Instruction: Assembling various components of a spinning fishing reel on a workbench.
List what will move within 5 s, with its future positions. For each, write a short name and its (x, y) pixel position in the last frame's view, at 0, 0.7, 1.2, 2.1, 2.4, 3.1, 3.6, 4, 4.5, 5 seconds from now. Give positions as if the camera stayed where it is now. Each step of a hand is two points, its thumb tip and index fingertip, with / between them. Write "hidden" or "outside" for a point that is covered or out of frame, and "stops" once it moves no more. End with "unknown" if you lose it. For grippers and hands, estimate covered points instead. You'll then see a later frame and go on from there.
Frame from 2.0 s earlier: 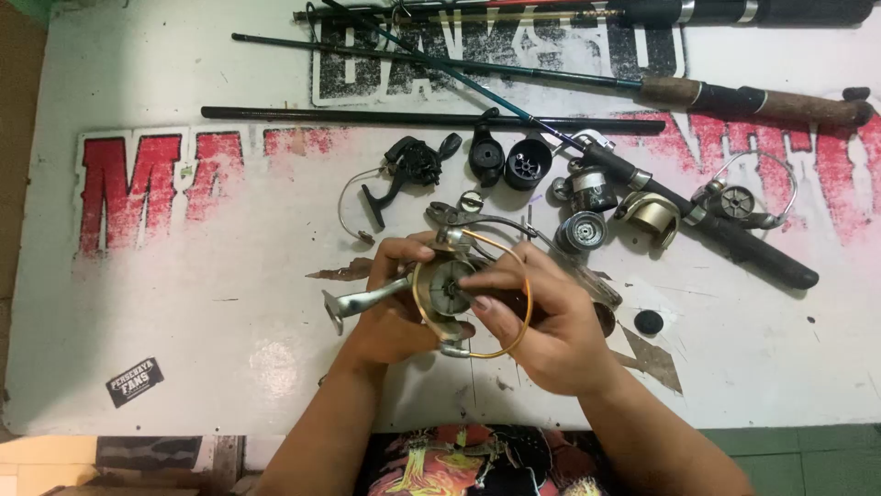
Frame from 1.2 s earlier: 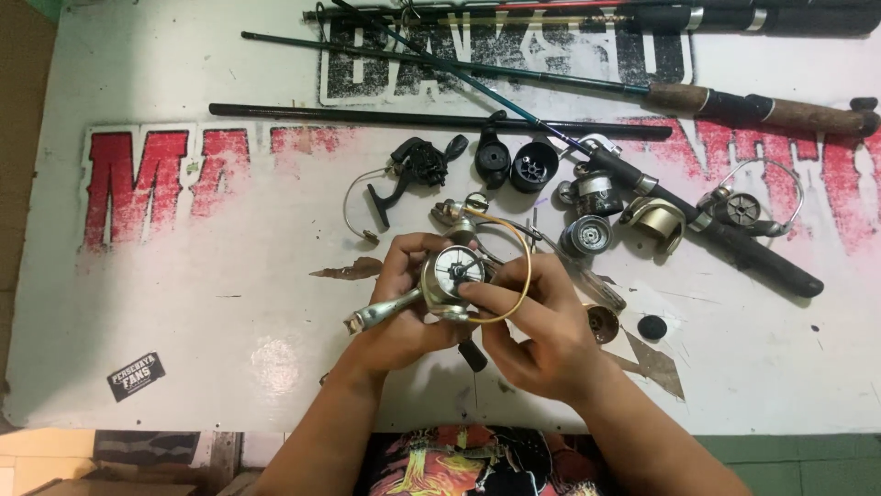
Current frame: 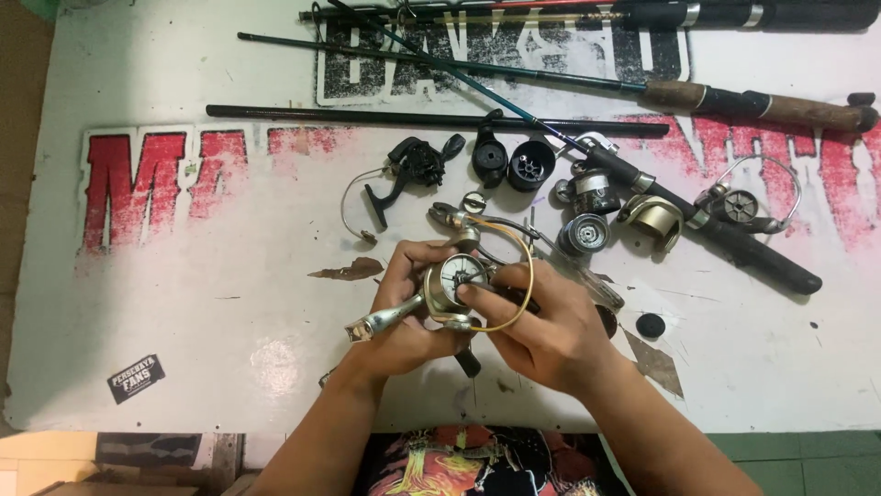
silver spinning reel with gold bail: (449, 287) (441, 287) (446, 290) (443, 291) (447, 292) (448, 307) (448, 304) (447, 299) (432, 281) (454, 292)
small dark metal hand tool: (509, 293) (513, 292) (513, 296) (509, 295) (509, 301) (511, 310) (511, 305) (512, 300) (533, 276) hidden
left hand: (478, 333)/(449, 254) (471, 314)/(446, 247) (470, 328)/(450, 251) (465, 333)/(445, 258) (450, 267)/(473, 259) (475, 349)/(447, 277) (476, 346)/(454, 272) (479, 344)/(447, 268) (465, 314)/(426, 249) (478, 314)/(453, 266)
right hand: (489, 308)/(460, 293) (494, 304)/(466, 295) (497, 311)/(470, 302) (493, 311)/(466, 299) (481, 317)/(453, 305) (492, 318)/(473, 299) (490, 312)/(471, 293) (492, 310)/(475, 288) (525, 280)/(508, 251) (503, 281)/(489, 274)

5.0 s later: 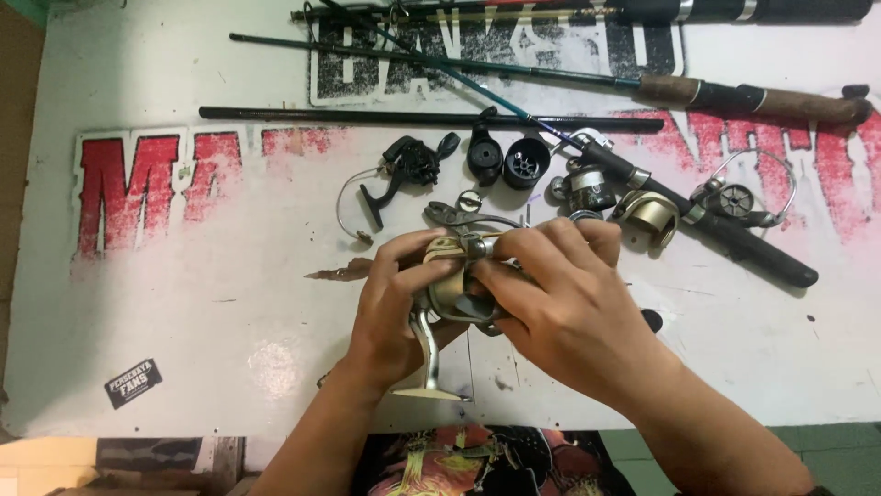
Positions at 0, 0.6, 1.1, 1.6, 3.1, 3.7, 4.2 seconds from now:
silver spinning reel with gold bail: (447, 289) (446, 282) (412, 271) (440, 301) (441, 304) (443, 298) (439, 297)
small dark metal hand tool: hidden hidden (596, 254) (502, 300) (510, 308) (508, 297) (509, 300)
left hand: (472, 310)/(446, 263) (473, 304)/(446, 255) (447, 310)/(411, 237) (469, 346)/(439, 262) (470, 351)/(442, 269) (473, 346)/(445, 263) (466, 352)/(434, 265)
right hand: (497, 277)/(482, 270) (488, 265)/(477, 262) (570, 258)/(586, 216) (474, 304)/(462, 272) (487, 313)/(469, 293) (484, 305)/(469, 286) (494, 308)/(475, 291)

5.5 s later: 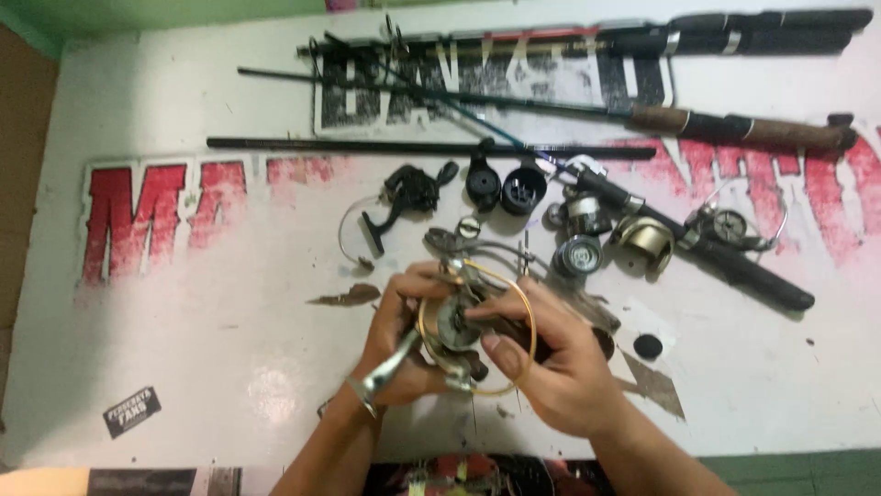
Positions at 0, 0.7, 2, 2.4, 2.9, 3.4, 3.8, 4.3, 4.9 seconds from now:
silver spinning reel with gold bail: (443, 327) (434, 312) (435, 307) (440, 310) (442, 320) stops
small dark metal hand tool: (509, 329) (504, 323) (497, 310) (503, 314) (522, 318) (501, 328) stops
left hand: (471, 377)/(444, 294) (460, 360)/(428, 282) (464, 353)/(437, 273) (466, 356)/(441, 279) (465, 370)/(443, 287) (467, 372)/(445, 295) (465, 364)/(440, 291) (465, 367)/(435, 287) (468, 372)/(445, 294)
right hand: (488, 339)/(468, 317) (484, 327)/(466, 308) (484, 338)/(457, 309) (476, 342)/(452, 314) (502, 328)/(485, 299) (489, 338)/(467, 314) (486, 333)/(467, 312) (489, 328)/(466, 305) (487, 337)/(462, 314)

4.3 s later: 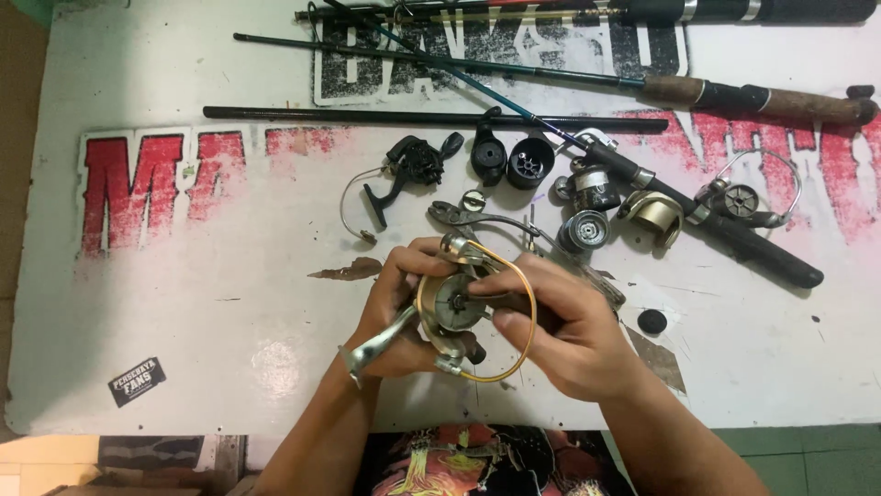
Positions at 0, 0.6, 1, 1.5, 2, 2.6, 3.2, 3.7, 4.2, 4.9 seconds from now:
small dark metal hand tool: (511, 302) (512, 309) (514, 271) (505, 312) (506, 316) (515, 314) (518, 308) stops
left hand: (473, 352)/(444, 271) (476, 358)/(454, 278) (474, 340)/(438, 269) (485, 350)/(449, 280) (488, 361)/(462, 279) (471, 354)/(451, 277) (477, 364)/(457, 281) (480, 344)/(449, 274) (481, 358)/(460, 281) (484, 353)/(458, 278)
right hand: (499, 313)/(475, 290) (497, 322)/(471, 299) (505, 294)/(517, 256) (470, 315)/(476, 295) (475, 315)/(473, 303) (495, 322)/(487, 301) (492, 315)/(480, 298) (497, 315)/(488, 293) stops

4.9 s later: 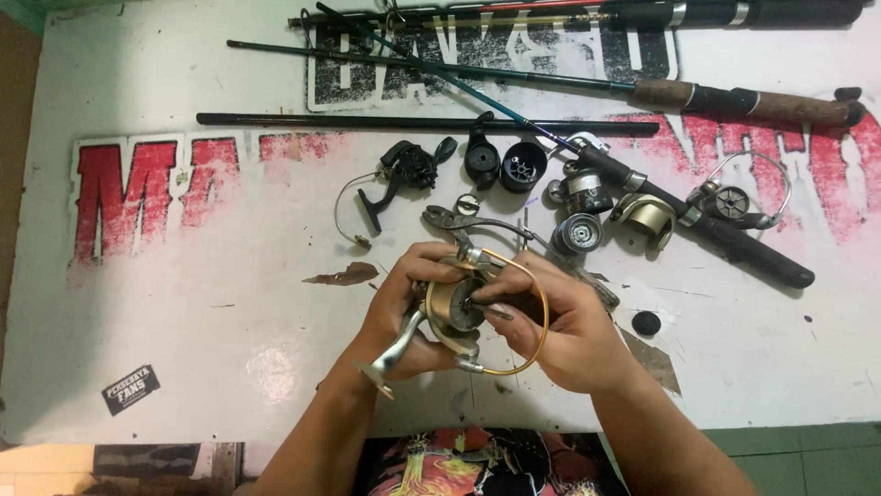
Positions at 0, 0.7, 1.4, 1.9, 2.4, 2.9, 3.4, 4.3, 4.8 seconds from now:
silver spinning reel with gold bail: (447, 309) (445, 304) (442, 274) (449, 275) (414, 265) (442, 281) (447, 289) stops
small dark metal hand tool: (512, 303) (513, 301) (489, 268) (492, 260) (586, 246) (504, 268) (499, 268) (504, 263) (501, 271)
left hand: (477, 351)/(451, 277) (474, 348)/(445, 274) (458, 301)/(444, 243) (457, 301)/(455, 245) (443, 306)/(416, 240) (431, 287)/(443, 248) (436, 287)/(455, 263) (438, 294)/(444, 264) (441, 287)/(454, 263)
right hand: (492, 307)/(481, 296) (493, 312)/(484, 299) (520, 271)/(489, 272) (501, 277)/(486, 271) (571, 258)/(584, 226) (497, 277)/(466, 269) (489, 278)/(465, 273) (497, 273)/(468, 267) (490, 279)/(462, 273)

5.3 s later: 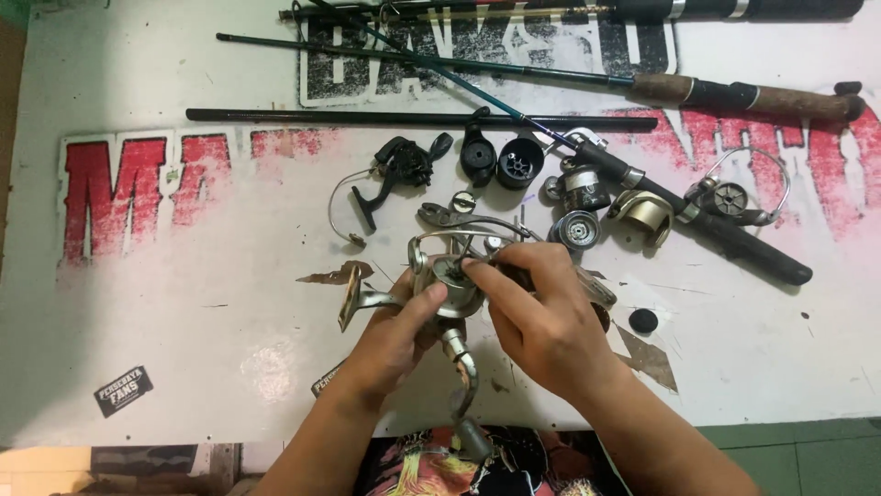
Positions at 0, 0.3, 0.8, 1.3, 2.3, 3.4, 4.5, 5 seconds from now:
silver spinning reel with gold bail: (446, 287) (447, 287) (443, 284) (440, 291) (443, 293) (403, 270) (449, 290) (441, 285)
small dark metal hand tool: (508, 271) (510, 272) (512, 277) (511, 270) (496, 289) (508, 288) (516, 273) (504, 275)
left hand: (439, 287)/(443, 264) (447, 287)/(450, 263) (462, 272)/(458, 253) (464, 302)/(444, 255) (467, 323)/(443, 258) (428, 288)/(412, 239) (460, 303)/(456, 251) (458, 295)/(460, 249)
right hand: (495, 279)/(472, 270) (491, 280)/(471, 270) (505, 284)/(472, 275) (491, 273)/(469, 267) (493, 310)/(479, 279) (515, 309)/(493, 281) (489, 285)/(485, 258) (487, 288)/(473, 264)

